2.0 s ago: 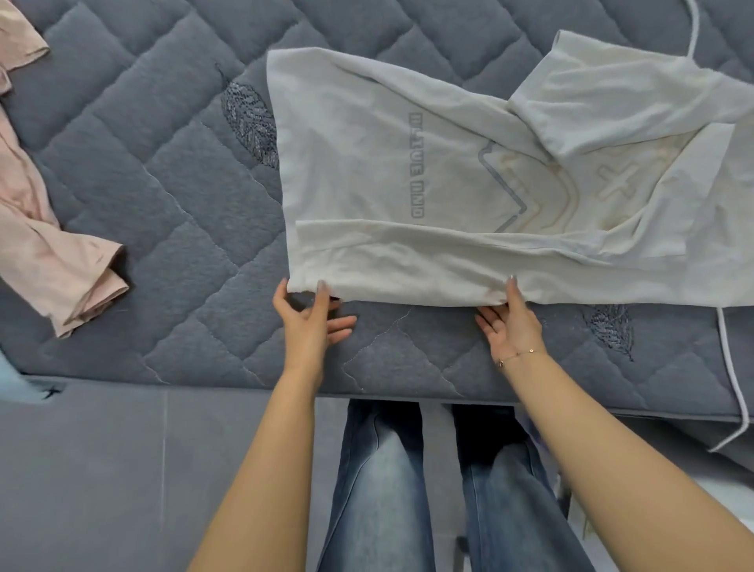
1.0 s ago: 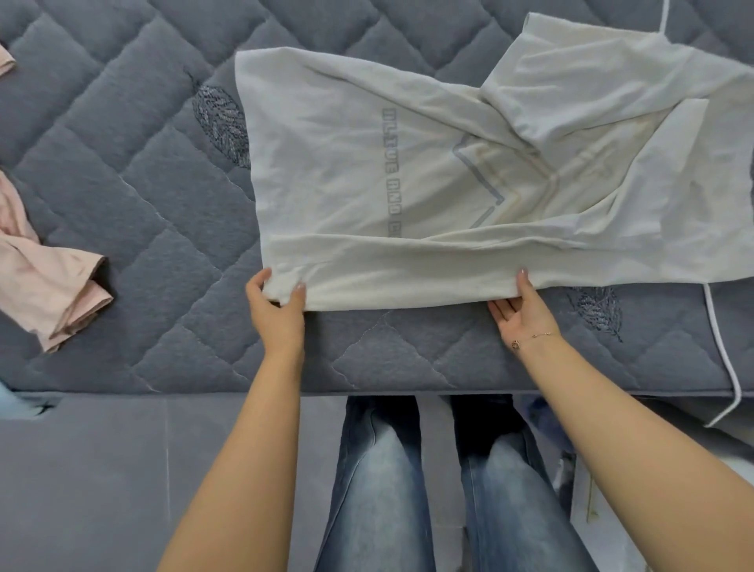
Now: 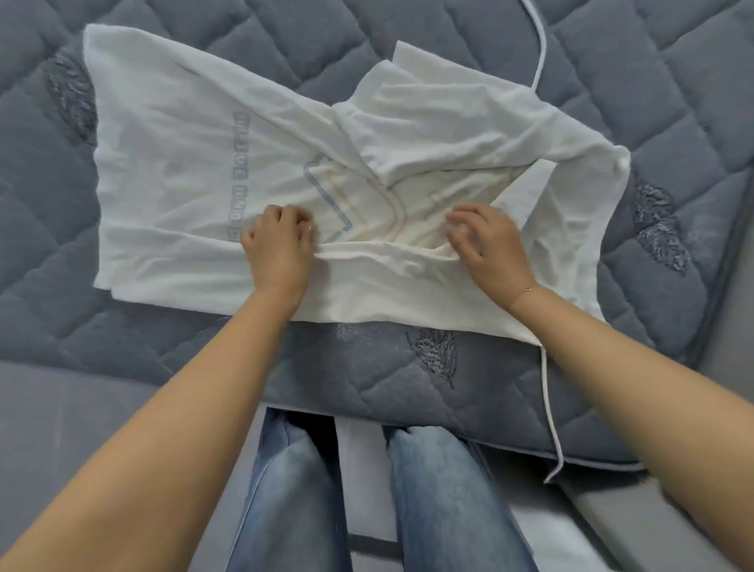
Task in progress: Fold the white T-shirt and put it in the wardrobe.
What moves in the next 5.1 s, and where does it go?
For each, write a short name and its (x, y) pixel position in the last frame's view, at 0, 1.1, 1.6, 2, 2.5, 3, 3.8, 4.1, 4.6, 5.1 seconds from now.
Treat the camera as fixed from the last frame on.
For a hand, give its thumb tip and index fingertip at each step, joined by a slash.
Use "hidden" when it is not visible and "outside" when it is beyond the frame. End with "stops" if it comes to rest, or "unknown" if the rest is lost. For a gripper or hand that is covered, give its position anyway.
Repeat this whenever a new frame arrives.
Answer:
white T-shirt: (353, 200) (367, 210) (369, 209) (371, 205) (370, 205) (364, 214) (359, 244) (358, 243) (373, 242) (352, 239)
left hand: (306, 226)/(304, 223) (462, 254)/(450, 257) (426, 287)/(410, 260) (461, 289)/(467, 249) (311, 152)/(306, 150) (235, 55)/(228, 73) (187, 150)/(207, 154) (163, 196)/(173, 191) (134, 211)/(99, 222) (440, 259)/(424, 237)
right hand: (452, 229)/(453, 220) (538, 316)/(532, 327) (533, 313)/(543, 315) (504, 281)/(526, 242) (487, 157)/(477, 150) (356, 117)/(375, 127) (442, 309)/(450, 299) (402, 303)/(402, 306) (332, 274)/(335, 267) (546, 232)/(538, 204)

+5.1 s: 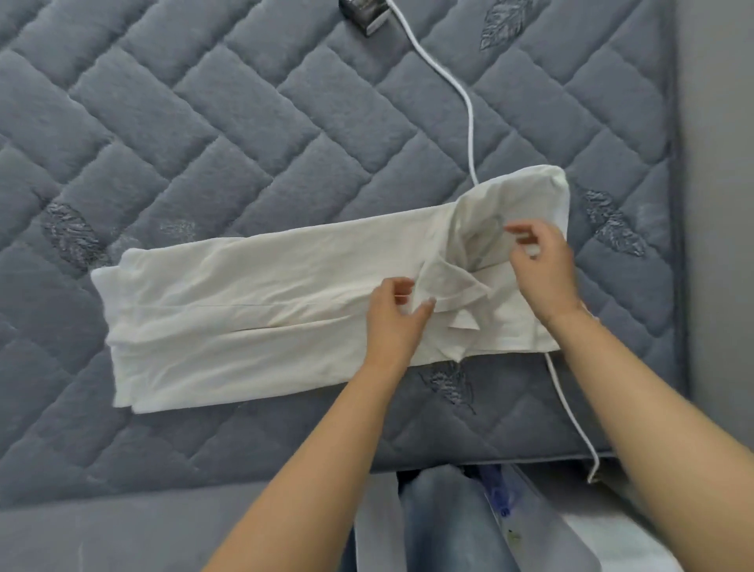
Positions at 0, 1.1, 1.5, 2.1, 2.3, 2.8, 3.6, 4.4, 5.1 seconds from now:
white T-shirt: (348, 301) (377, 299) (391, 284) (387, 283) (372, 291) (377, 291) (382, 288) (417, 312) (336, 312)
left hand: (432, 301)/(412, 285) (445, 210)/(430, 202) (435, 196)/(425, 192) (434, 286)/(445, 265) (406, 337)/(427, 291) (451, 336)/(436, 300) (471, 266)/(467, 225) (563, 181)/(538, 169) (371, 228)/(372, 210)
right hand: (515, 256)/(502, 233) (533, 188)/(533, 179) (570, 177)/(565, 161) (544, 250)/(526, 223) (504, 320)/(461, 303) (530, 228)/(543, 251) (542, 261)/(540, 240) (595, 322)/(581, 324) (417, 380)/(424, 387)

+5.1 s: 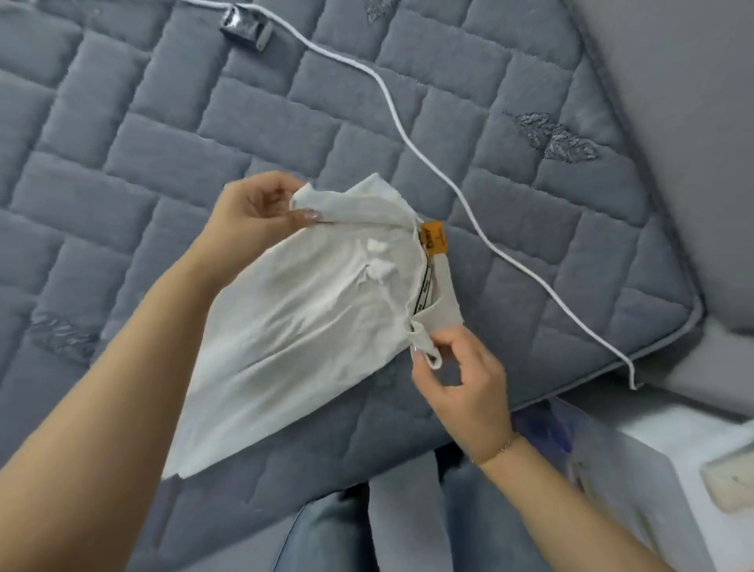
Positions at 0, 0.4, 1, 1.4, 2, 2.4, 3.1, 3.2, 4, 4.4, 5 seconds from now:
white T-shirt: (324, 313) (240, 357) (210, 368) (230, 361) (210, 374) (228, 354) (236, 338) (234, 339) (226, 360) (235, 351) outside
left hand: (324, 222)/(317, 206) (114, 365)/(104, 361) (72, 396)/(39, 398) (162, 487)/(161, 500) (143, 508)/(141, 511) (292, 422)/(301, 423) (369, 381)/(378, 394) (370, 374)/(376, 378) (212, 441)/(223, 431) (199, 428)/(218, 412) outside
right hand: (421, 347)/(429, 350) (201, 478)/(200, 478) (179, 492)/(161, 480) (174, 358)/(160, 360) (82, 360)/(84, 354) (233, 288)/(226, 279) (281, 226)/(286, 233) (274, 231)/(282, 230) (178, 336)/(178, 308) (162, 359)/(169, 353) outside

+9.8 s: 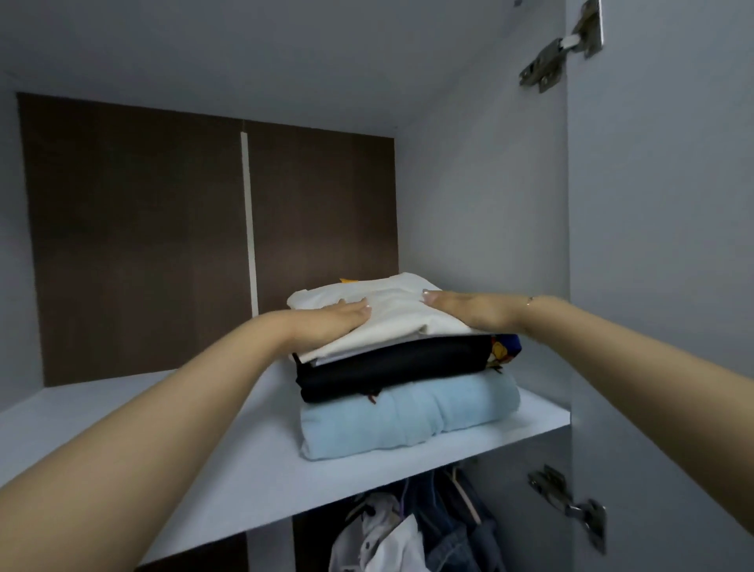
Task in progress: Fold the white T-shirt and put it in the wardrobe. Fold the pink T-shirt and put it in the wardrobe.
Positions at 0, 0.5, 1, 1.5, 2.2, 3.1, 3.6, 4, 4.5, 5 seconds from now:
white T-shirt: (395, 314) (355, 356) hidden hidden hidden hidden hidden hidden hidden hidden
left hand: (371, 303)/(365, 300) outside/(527, 513) unknown
right hand: (423, 290)/(421, 293) outside/(715, 508) unknown

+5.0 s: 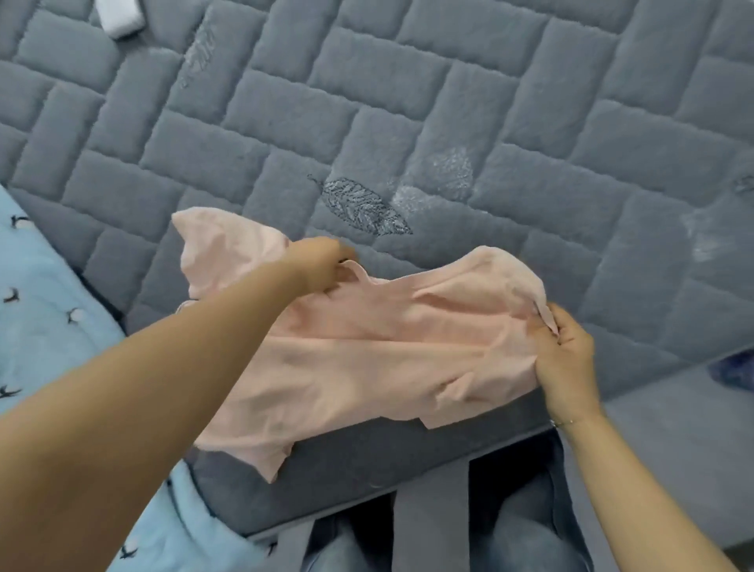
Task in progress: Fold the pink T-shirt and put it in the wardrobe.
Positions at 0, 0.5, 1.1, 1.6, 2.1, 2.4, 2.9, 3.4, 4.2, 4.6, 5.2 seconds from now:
pink T-shirt: (359, 348) (616, 205) (708, 123) (705, 111) (739, 121) (751, 120) (731, 159) (737, 177) (660, 159) (634, 143) (643, 143)
left hand: (352, 274)/(351, 265) (634, 30)/(651, 30) outside (668, 247)/(667, 249) (536, 230)/(510, 248) (550, 296)/(493, 331) (554, 373)/(563, 385) (500, 342)/(484, 336) (438, 164)/(430, 179) (381, 142)/(379, 120) (512, 83)/(484, 54)
right hand: (526, 312)/(515, 306) outside outside outside/(753, 253) outside outside/(747, 272) (687, 316)/(690, 324) (682, 351)/(698, 319) (566, 58)/(561, 61) (530, 47)/(526, 42) outside

